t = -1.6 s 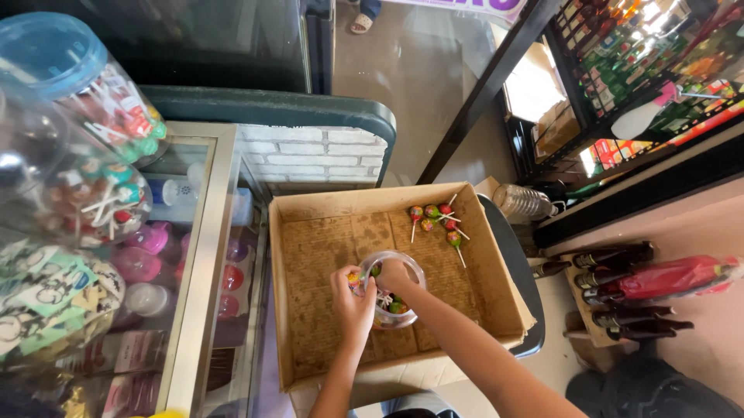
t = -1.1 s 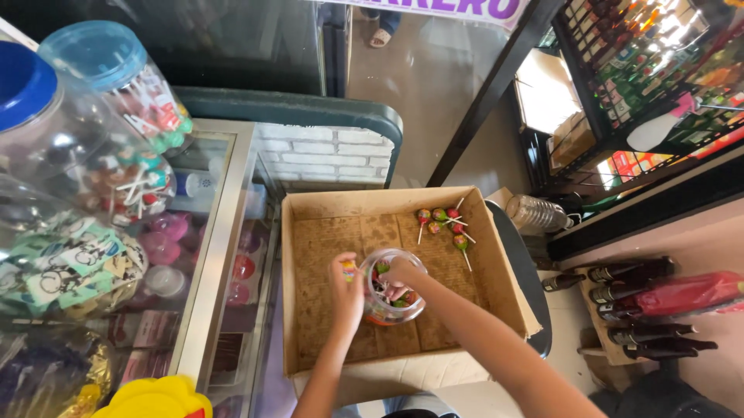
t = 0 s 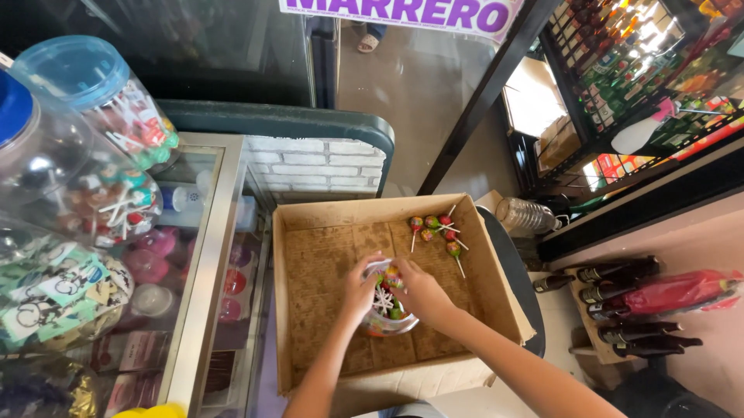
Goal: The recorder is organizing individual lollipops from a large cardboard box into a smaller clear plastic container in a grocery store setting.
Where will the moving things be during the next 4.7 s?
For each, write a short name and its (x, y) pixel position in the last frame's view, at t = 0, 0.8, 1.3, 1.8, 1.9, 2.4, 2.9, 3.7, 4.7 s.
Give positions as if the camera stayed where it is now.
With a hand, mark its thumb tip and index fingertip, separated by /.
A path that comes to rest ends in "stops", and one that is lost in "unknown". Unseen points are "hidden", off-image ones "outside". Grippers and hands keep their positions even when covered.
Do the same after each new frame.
orange and green wrapped lollipop: (427, 235) (427, 235) (427, 235) (427, 235) (427, 235) (427, 235) (405, 238) (367, 245) (371, 270)
orange, red and green wrapped lollipop: (416, 224) (416, 224) (416, 224) (416, 224) (416, 224) (416, 224) (416, 224) (423, 219) (414, 246)
left hand: (377, 275)/(383, 260) (369, 282)/(372, 265) (368, 283)/(371, 265) (370, 282)/(372, 265) (373, 280)/(373, 265) (411, 249)/(413, 238) (421, 239)/(421, 232) (394, 222)/(382, 209) (386, 271)/(376, 263)
right hand: (392, 290)/(394, 264) (380, 281)/(380, 277) (379, 284)/(377, 283) (377, 286)/(377, 278) (376, 286)/(377, 278) (434, 262)/(426, 255) (436, 239)/(430, 220) (422, 217)/(423, 212) (417, 256)/(415, 231)

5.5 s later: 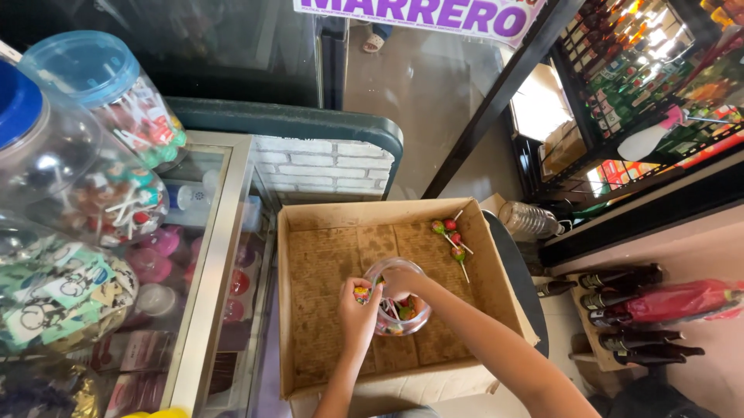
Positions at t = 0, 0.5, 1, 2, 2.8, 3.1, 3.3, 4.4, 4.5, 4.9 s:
orange and green wrapped lollipop: (362, 291) (362, 294) (363, 293) (363, 294) (364, 294) (354, 295) (346, 292) (385, 274) (380, 279) hidden
left hand: (379, 286)/(367, 287) (381, 286)/(369, 287) (381, 286)/(370, 287) (381, 288)/(368, 288) (377, 289)/(366, 290) (362, 289)/(360, 289) (346, 290)/(349, 285) (368, 275)/(375, 260) (366, 279)/(371, 265) (368, 285)/(368, 274)
right hand: (383, 295)/(388, 284) (379, 291)/(368, 284) (387, 291)/(390, 280) (390, 286)/(393, 279) (383, 286)/(385, 294) (378, 283)/(380, 288) (379, 285)/(382, 292) (384, 288)/(386, 265) (380, 293)/(378, 265) (370, 288)/(371, 281)

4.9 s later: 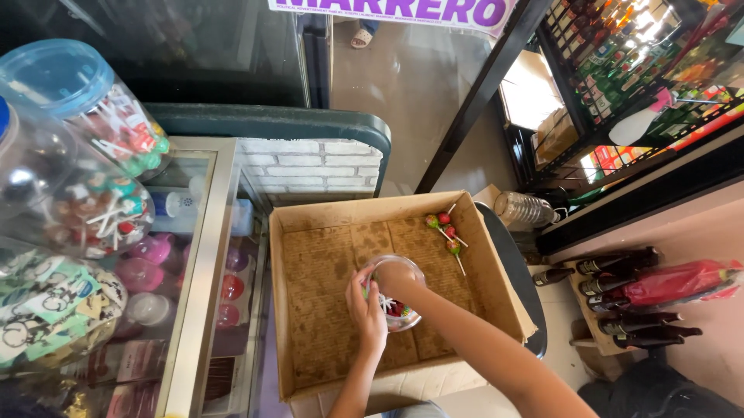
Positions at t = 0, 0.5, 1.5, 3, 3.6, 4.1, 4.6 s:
clear plastic lollipop jar: (391, 294) (387, 294) (389, 292) (407, 284) stops
green and yellow wrapped lollipop: (453, 247) (453, 247) (453, 247) (454, 261) (454, 285) (377, 288) (385, 284)
green wrapped lollipop: (431, 221) (431, 221) (431, 221) (431, 221) (431, 221) (445, 234) (442, 229)
left hand: (372, 283)/(371, 272) (371, 285)/(369, 273) (371, 284)/(370, 271) (452, 292)/(451, 288) (438, 275)/(447, 271) (388, 284)/(373, 278) (390, 282)/(375, 274)
right hand: (373, 286)/(374, 279) (375, 286)/(374, 277) (376, 284)/(376, 285) (453, 276)/(448, 261) (449, 234)/(445, 219) (445, 239)/(440, 225) (445, 239)/(434, 221)

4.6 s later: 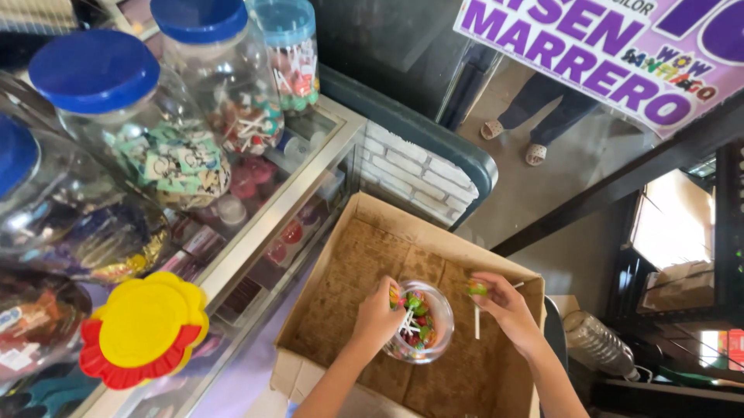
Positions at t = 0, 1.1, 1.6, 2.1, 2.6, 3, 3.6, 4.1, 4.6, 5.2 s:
clear plastic lollipop jar: (416, 322) (377, 318) (372, 314) (374, 313) (349, 300) (348, 300) (346, 300) (345, 298) (347, 302) (354, 303)
green and yellow wrapped lollipop: (395, 298) (350, 290) (343, 287) (341, 285) (310, 298) (309, 296) (310, 271) (364, 267) (359, 278) (356, 280)
left hand: (402, 304)/(394, 288) (365, 297)/(357, 278) (359, 293)/(352, 278) (360, 296)/(349, 279) (335, 306)/(322, 290) (335, 305)/(321, 287) (320, 281)/(324, 268) (339, 268)/(346, 258) (359, 276)/(370, 281) (348, 277)/(366, 282)
right hand: (475, 299)/(474, 278) (383, 315)/(382, 296) (378, 305)/(380, 305) (384, 305)/(394, 305) (370, 309)/(370, 308) (361, 308)/(359, 302) (359, 307)/(357, 308) (360, 285)/(369, 266) (359, 293)/(369, 268) (360, 302)/(370, 281)

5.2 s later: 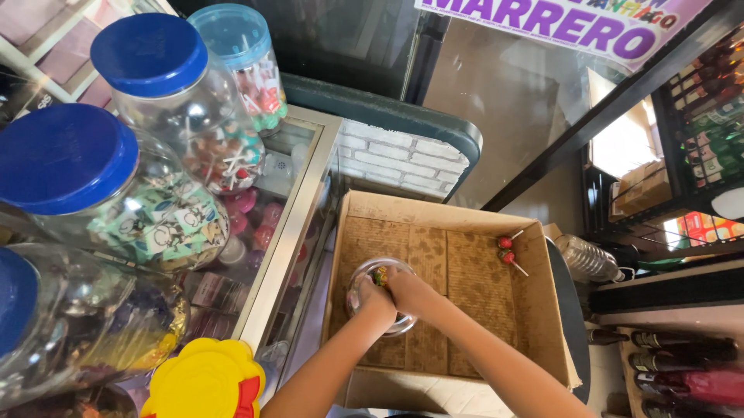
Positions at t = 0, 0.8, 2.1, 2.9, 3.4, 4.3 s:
left hand: (367, 274)/(385, 273) (368, 273)/(375, 265) (361, 281)/(363, 271) stops
right hand: (392, 295)/(394, 272) (370, 277)/(371, 274) (372, 278)/(380, 269) (373, 281)/(382, 279) (376, 283)/(386, 279) (388, 295)/(385, 284)

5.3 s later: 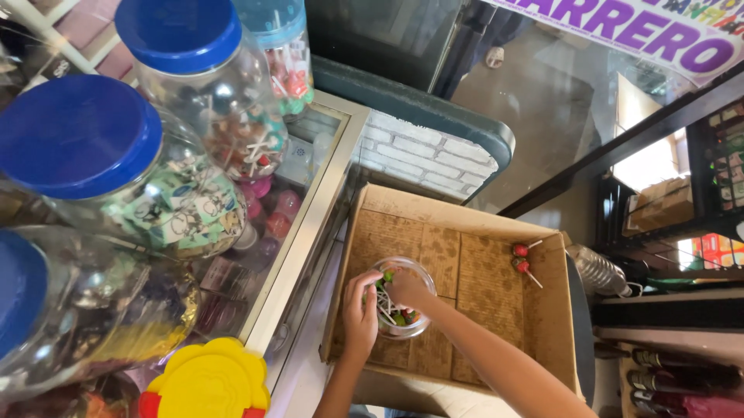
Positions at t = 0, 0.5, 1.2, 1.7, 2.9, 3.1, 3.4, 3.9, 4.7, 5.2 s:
red wrapped lollipop: (521, 266) (521, 266) (521, 266) (521, 266) (521, 266) (521, 266) (521, 266) (522, 265) (523, 265) (498, 275)
left hand: (373, 286)/(378, 276) (369, 303)/(367, 290) (379, 341)/(369, 330) (399, 318)/(377, 313) (394, 323)/(378, 321) (393, 335)/(384, 331) (421, 341)/(416, 333) (418, 337)/(416, 330) (396, 356)/(395, 347) (389, 360)/(388, 351)
right hand: (385, 281)/(392, 285) (388, 294)/(397, 292) (397, 271)/(390, 253) (396, 274)/(379, 266) (400, 292)/(393, 288) (415, 293)/(397, 290) (486, 239)/(475, 231) (518, 270)/(516, 248) (508, 260)/(515, 252) (486, 275)/(493, 256)

